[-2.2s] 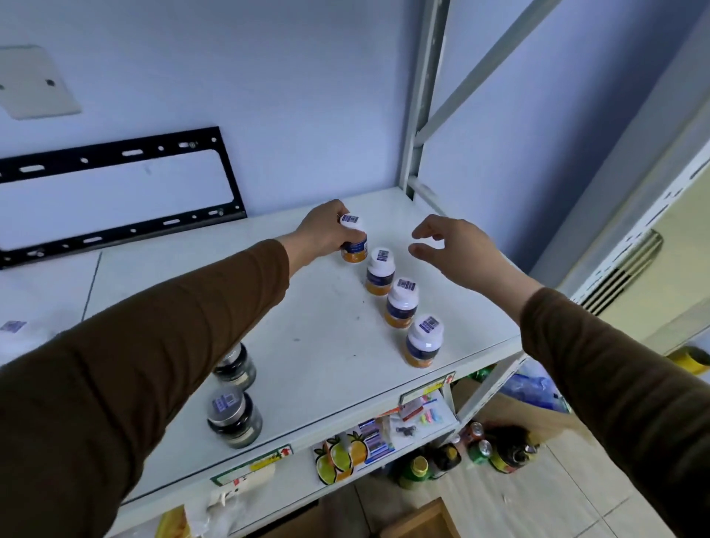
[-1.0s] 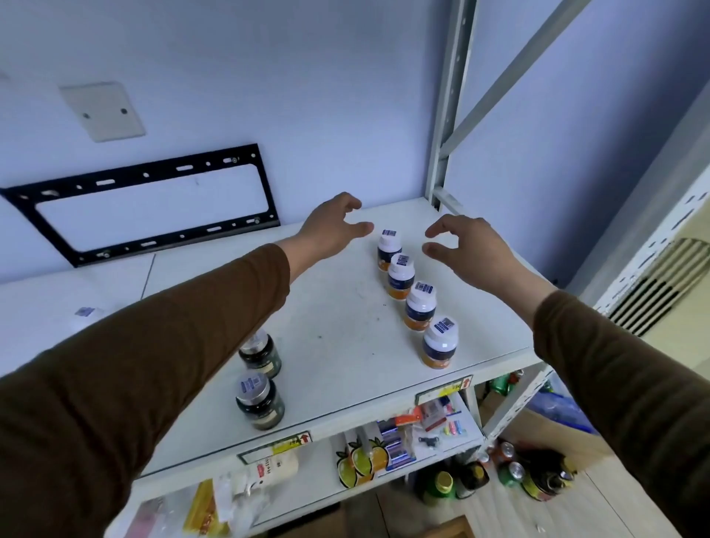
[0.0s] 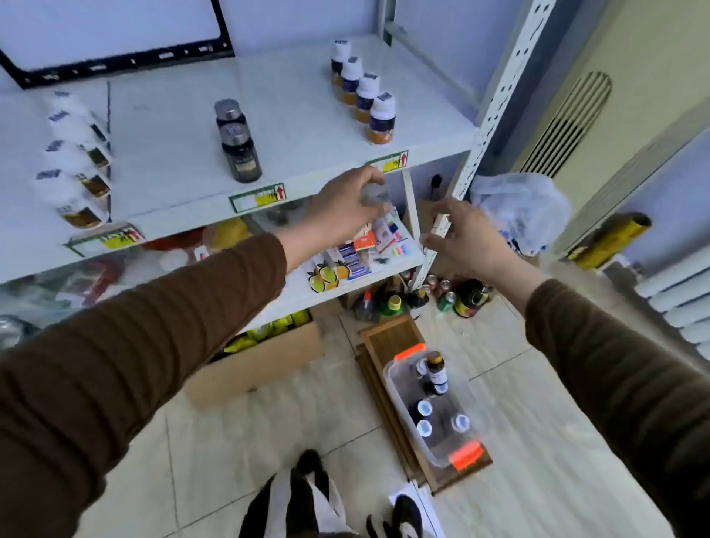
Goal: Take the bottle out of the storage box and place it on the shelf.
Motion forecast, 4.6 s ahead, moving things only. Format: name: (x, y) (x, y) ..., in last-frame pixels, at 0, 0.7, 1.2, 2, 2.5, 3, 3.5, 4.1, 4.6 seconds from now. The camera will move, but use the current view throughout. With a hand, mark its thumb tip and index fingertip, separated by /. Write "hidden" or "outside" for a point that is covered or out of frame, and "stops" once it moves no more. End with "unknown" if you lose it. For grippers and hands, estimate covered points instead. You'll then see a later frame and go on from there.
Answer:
dark green bottle with silver cap: (422, 410) (422, 410) (422, 410) (425, 388) (393, 310) (295, 275) (20, 287) outside outside
white bottle with brown label: (459, 424) (459, 424) (456, 422) (452, 409) (451, 311) (380, 252) (121, 235) outside outside
left hand: (388, 207)/(385, 183) (432, 394)/(424, 374) (431, 408)/(422, 391) (424, 395)/(426, 387) (389, 306)/(387, 293) (288, 267)/(286, 237) (18, 268)/(22, 227) outside outside
right hand: (422, 237)/(434, 212) (471, 402)/(470, 381) (460, 423)/(454, 408) (457, 412)/(448, 399) (458, 307)/(449, 292) (371, 235)/(376, 206) (108, 206)/(126, 179) outside outside

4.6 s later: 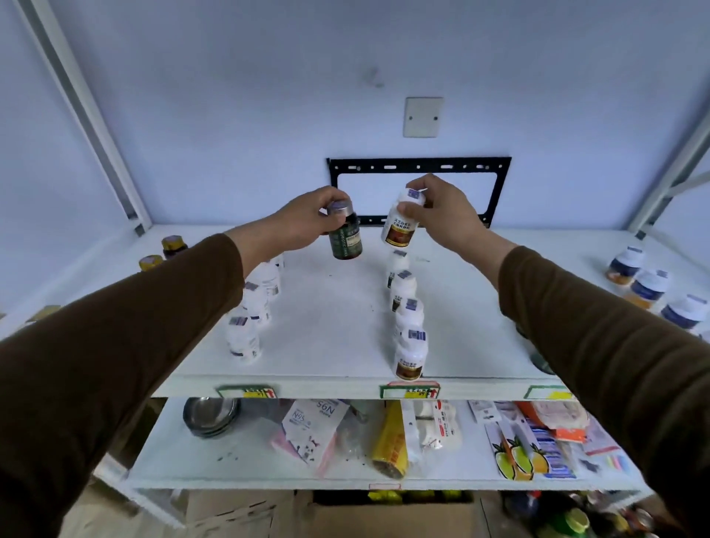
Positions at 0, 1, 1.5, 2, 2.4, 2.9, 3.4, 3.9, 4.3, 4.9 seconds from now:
dark green bottle with silver cap: (344, 231) (341, 222) (331, 214) (292, 210) (281, 208) (394, 212) (517, 261) (523, 283) stops
white bottle with brown label: (403, 217) (389, 247) stops
left hand: (343, 216)/(348, 206) (343, 215)/(351, 206) (331, 207)/(339, 199) (290, 204)/(294, 198) (276, 201)/(282, 192) (391, 204)/(396, 195) (513, 255)/(522, 244) (514, 279)/(529, 270) (519, 284)/(531, 257) (657, 332)/(664, 302)
right hand: (401, 204)/(408, 193) (384, 244)/(391, 232) (376, 226)/(386, 215) (346, 216)/(350, 209) (325, 225)/(328, 215) (429, 241)/(439, 223) (593, 277)/(596, 260) (607, 294)/(608, 280) (604, 306)/(605, 292) (708, 383)/(700, 350)

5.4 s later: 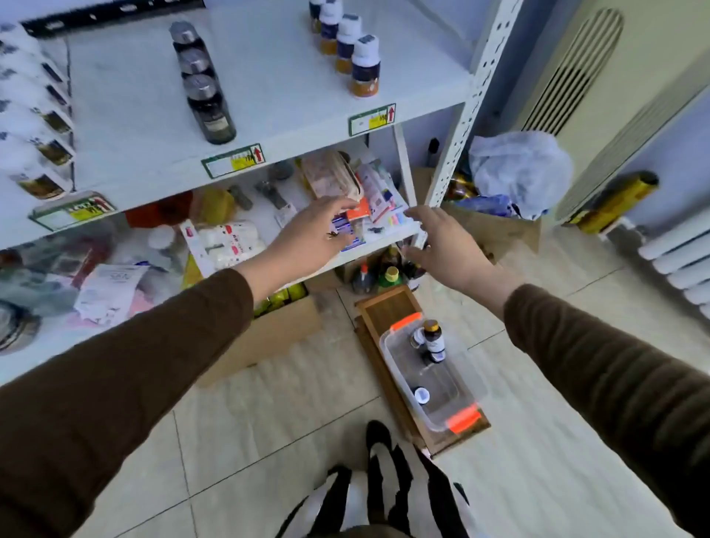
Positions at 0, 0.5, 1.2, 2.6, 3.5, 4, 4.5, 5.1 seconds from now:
dark green bottle with silver cap: (420, 396) (420, 396) hidden (408, 267) outside outside outside outside
brown bottle with gold cap: (434, 338) (434, 338) (429, 334) (452, 249) outside outside outside outside
left hand: (350, 235)/(355, 204) (411, 356)/(412, 335) (424, 401)/(424, 388) (414, 258)/(403, 244) outside outside outside outside
right hand: (406, 249)/(407, 214) (455, 345)/(457, 326) (433, 341)/(431, 319) (458, 237)/(446, 214) outside outside outside outside

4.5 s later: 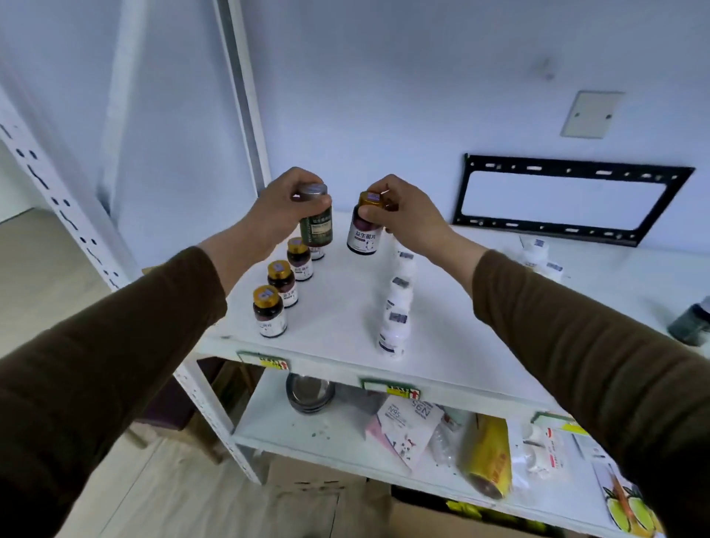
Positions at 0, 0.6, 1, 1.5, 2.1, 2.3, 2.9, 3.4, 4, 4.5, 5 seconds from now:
dark green bottle with silver cap: (315, 216) (291, 184) (289, 189) (294, 183) (367, 180) (416, 195) (660, 269) (709, 276) (689, 285) stops
brown bottle with gold cap: (366, 224) (337, 214) (325, 220) (322, 220) hidden hidden hidden hidden hidden hidden hidden
left hand: (327, 202)/(321, 191) (302, 176)/(301, 164) (298, 181)/(293, 172) (303, 173)/(298, 165) (382, 173)/(378, 161) (433, 186)/(427, 175) (681, 258)/(661, 240) outside/(703, 248) (704, 283)/(686, 267) (706, 291)/(687, 266) outside
right hand: (363, 209)/(370, 200) (332, 204)/(341, 196) (318, 217)/(326, 209) (326, 215)/(336, 199) (413, 202)/(419, 191) (459, 219)/(466, 207) outside outside outside outside outside

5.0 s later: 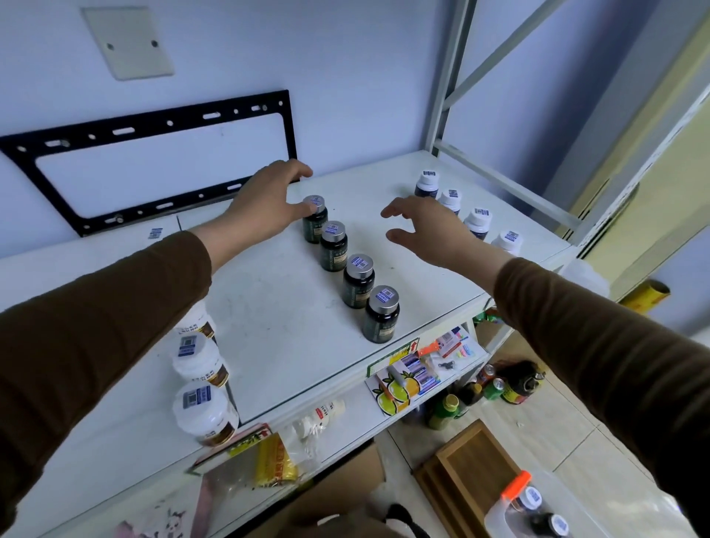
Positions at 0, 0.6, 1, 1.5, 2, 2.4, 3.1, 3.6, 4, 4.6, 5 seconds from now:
white bottle with blue and orange label: (527, 500) (527, 500) (527, 500) (527, 500) (527, 500) (532, 502) (533, 513) (540, 450) (521, 442) (368, 300) (285, 229)
dark green bottle with silver cap: (549, 525) (549, 525) (549, 525) (549, 525) (549, 525) (548, 530) (583, 530) (646, 460) (653, 448) (479, 272) (372, 190)
left hand: (317, 205)/(310, 175) (466, 315)/(468, 269) (566, 465)/(553, 415) outside/(577, 517) (558, 529)/(550, 493) (537, 502)/(546, 483) (553, 518)/(547, 497) (579, 474)/(570, 449) (583, 483)/(539, 438) (400, 303)/(375, 278) (303, 219)/(277, 204)
right hand: (389, 231)/(385, 214) (532, 334)/(521, 299) (652, 478)/(637, 440) outside/(635, 532) outside/(570, 517) outside/(545, 514) (592, 530)/(582, 508) (665, 463)/(648, 441) (661, 453)/(679, 439) (478, 265)/(487, 255) (356, 180)/(378, 177)

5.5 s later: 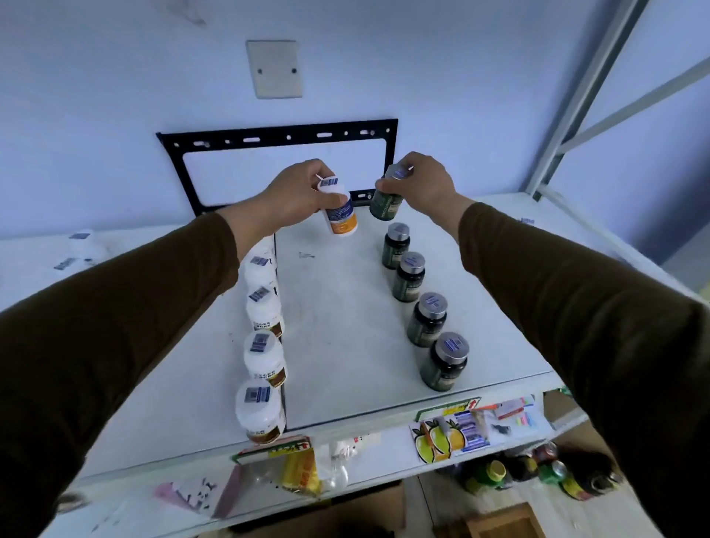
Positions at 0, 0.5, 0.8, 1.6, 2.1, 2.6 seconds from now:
white bottle with blue and orange label: (338, 206) (328, 213) (332, 209) (407, 182) (497, 204) (497, 215)
dark green bottle with silver cap: (389, 193) (383, 218) (383, 224) (386, 219) stops
left hand: (346, 200)/(334, 189) (335, 206)/(327, 198) (338, 204)/(332, 195) (417, 174)/(407, 163) (508, 200)/(502, 188) (508, 213)/(498, 202)
right hand: (377, 183)/(399, 178) (369, 212)/(388, 206) (370, 217)/(394, 209) (448, 201)/(461, 188) (564, 214)/(568, 206) (574, 227)/(572, 220)

